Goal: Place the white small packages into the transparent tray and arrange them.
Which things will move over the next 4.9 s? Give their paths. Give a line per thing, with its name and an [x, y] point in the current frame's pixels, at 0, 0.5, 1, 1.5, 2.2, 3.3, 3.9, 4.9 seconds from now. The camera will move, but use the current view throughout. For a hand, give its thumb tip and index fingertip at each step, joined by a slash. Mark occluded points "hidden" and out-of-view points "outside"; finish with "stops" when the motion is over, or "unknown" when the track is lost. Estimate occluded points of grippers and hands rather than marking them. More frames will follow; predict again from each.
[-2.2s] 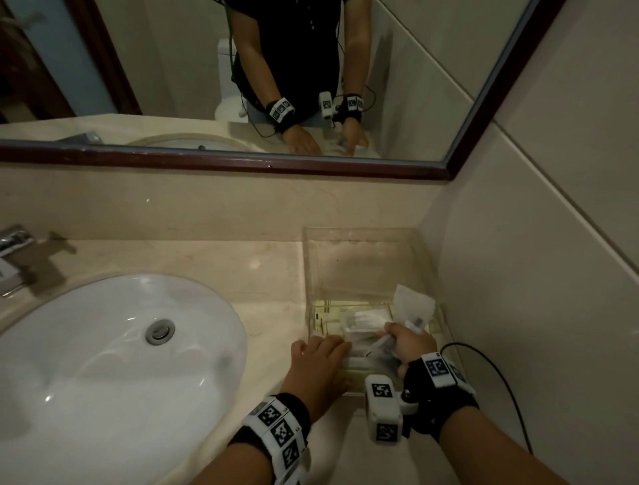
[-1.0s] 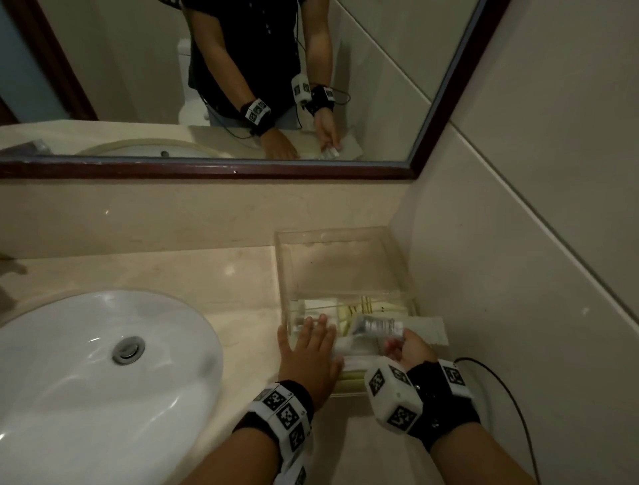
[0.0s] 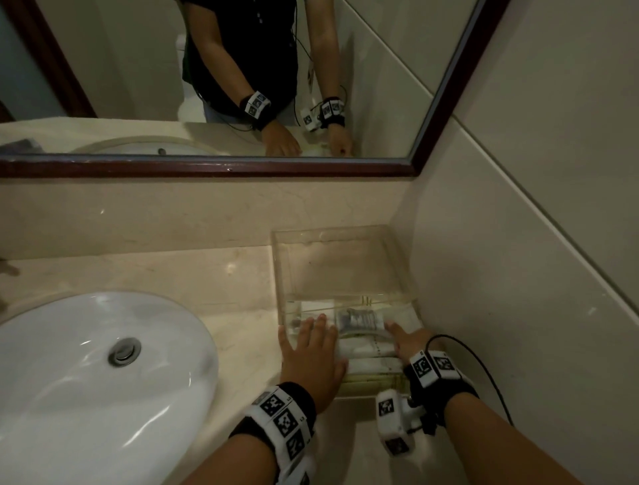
left hand: [347, 353]/[335, 321] [369, 359]/[355, 324] [373, 357]/[354, 325] [365, 359]/[353, 322] [316, 386]/[307, 349] [324, 430]/[324, 389] [320, 386]/[328, 373] [296, 381]/[284, 373]
right hand: [382, 318]/[394, 352] [382, 342]/[385, 322] [368, 338]/[377, 314] [371, 336]/[380, 308] [408, 381]/[410, 357] [402, 355]/[421, 331] [377, 342]/[388, 327] [418, 394]/[427, 399]

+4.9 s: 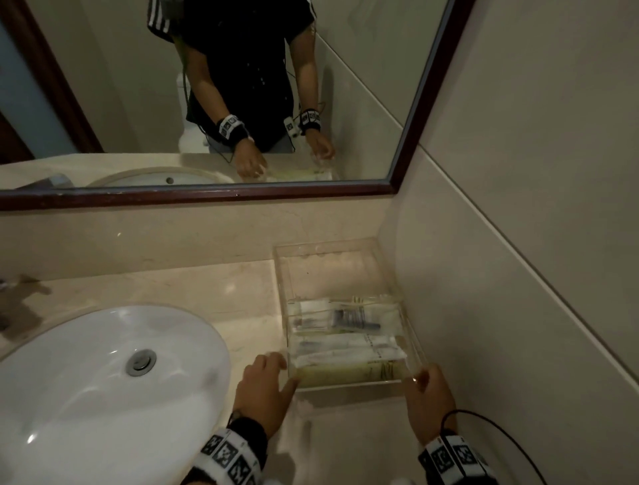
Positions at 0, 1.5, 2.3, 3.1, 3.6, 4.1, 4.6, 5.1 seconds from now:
transparent tray: [347, 344] [347, 334] [341, 300] [336, 284] [337, 285] [336, 284] [338, 298] [340, 329]
left hand: [300, 371]/[289, 366] [306, 351]/[297, 376] [298, 320]/[298, 347] [301, 321]/[285, 320] [310, 319]/[283, 320] [294, 318]/[283, 318] [292, 331]/[283, 329] [292, 362]/[286, 366]
right hand: [406, 379]/[413, 382] [370, 348]/[376, 367] [364, 316]/[363, 335] [366, 308]/[366, 307] [365, 307]/[367, 311] [361, 306]/[362, 311] [366, 325]/[359, 331] [371, 360]/[364, 366]

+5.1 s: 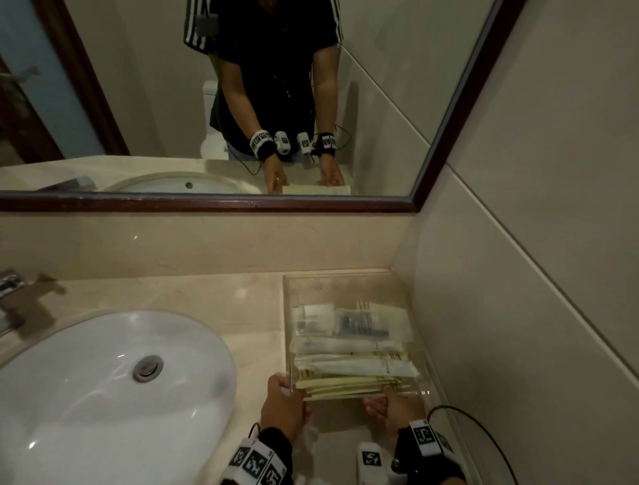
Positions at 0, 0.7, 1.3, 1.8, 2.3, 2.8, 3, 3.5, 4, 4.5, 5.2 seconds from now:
transparent tray: [352, 351] [352, 344] [355, 344] [358, 376] [360, 382] stops
long white packet: [355, 367] [355, 367] [355, 367] [355, 367] [355, 367] [363, 396] [361, 394] [361, 389] [360, 387] [358, 389] [361, 396]
left hand: [300, 384]/[294, 388] [298, 380]/[297, 368] [300, 375]/[300, 351] [308, 415]/[299, 361] [297, 411]/[294, 373] [334, 419]/[321, 394] [329, 452]/[324, 424] [332, 453]/[328, 422] [326, 458]/[321, 429] [318, 426]/[322, 397] [333, 421]/[327, 389]
right hand: [384, 388]/[376, 393] [383, 378]/[377, 382] [382, 378]/[375, 383] [389, 418]/[384, 421] [394, 421]/[393, 445] [410, 412]/[409, 404] [402, 430]/[385, 408] [380, 428]/[376, 405] [379, 423]/[383, 418] [385, 408]/[386, 391] [391, 395]/[396, 365]

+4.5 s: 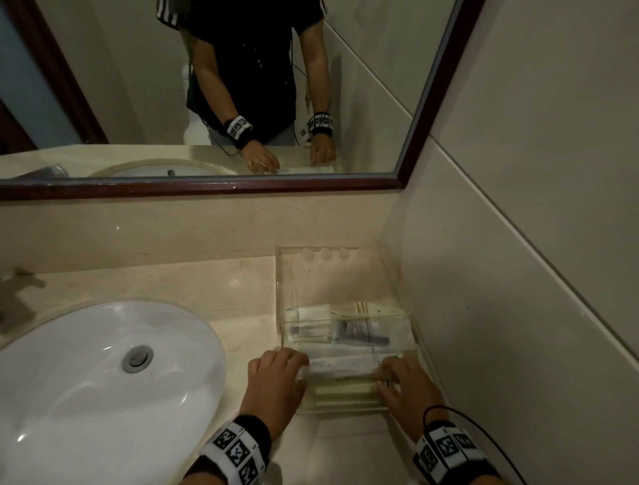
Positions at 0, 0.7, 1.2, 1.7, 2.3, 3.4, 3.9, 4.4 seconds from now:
transparent tray: [349, 360] [349, 360] [349, 360] [349, 360] [348, 359] [341, 319] stops
long white packet: [347, 367] [350, 373] [347, 373] [347, 373] [347, 373] [344, 329] [344, 323] [342, 330]
left hand: [308, 405]/[311, 377] [322, 399]/[316, 369] [338, 385]/[317, 347] [312, 376]/[297, 357] [301, 390]/[294, 400] [294, 337]/[285, 352] [294, 334]/[286, 348] [299, 334]/[292, 348]
right hand: [375, 384]/[375, 367] [379, 371]/[384, 342] [355, 363]/[371, 336] [381, 368]/[397, 339] [404, 382]/[389, 400] [386, 323]/[378, 348] [393, 315]/[376, 341] [372, 322]/[384, 341]

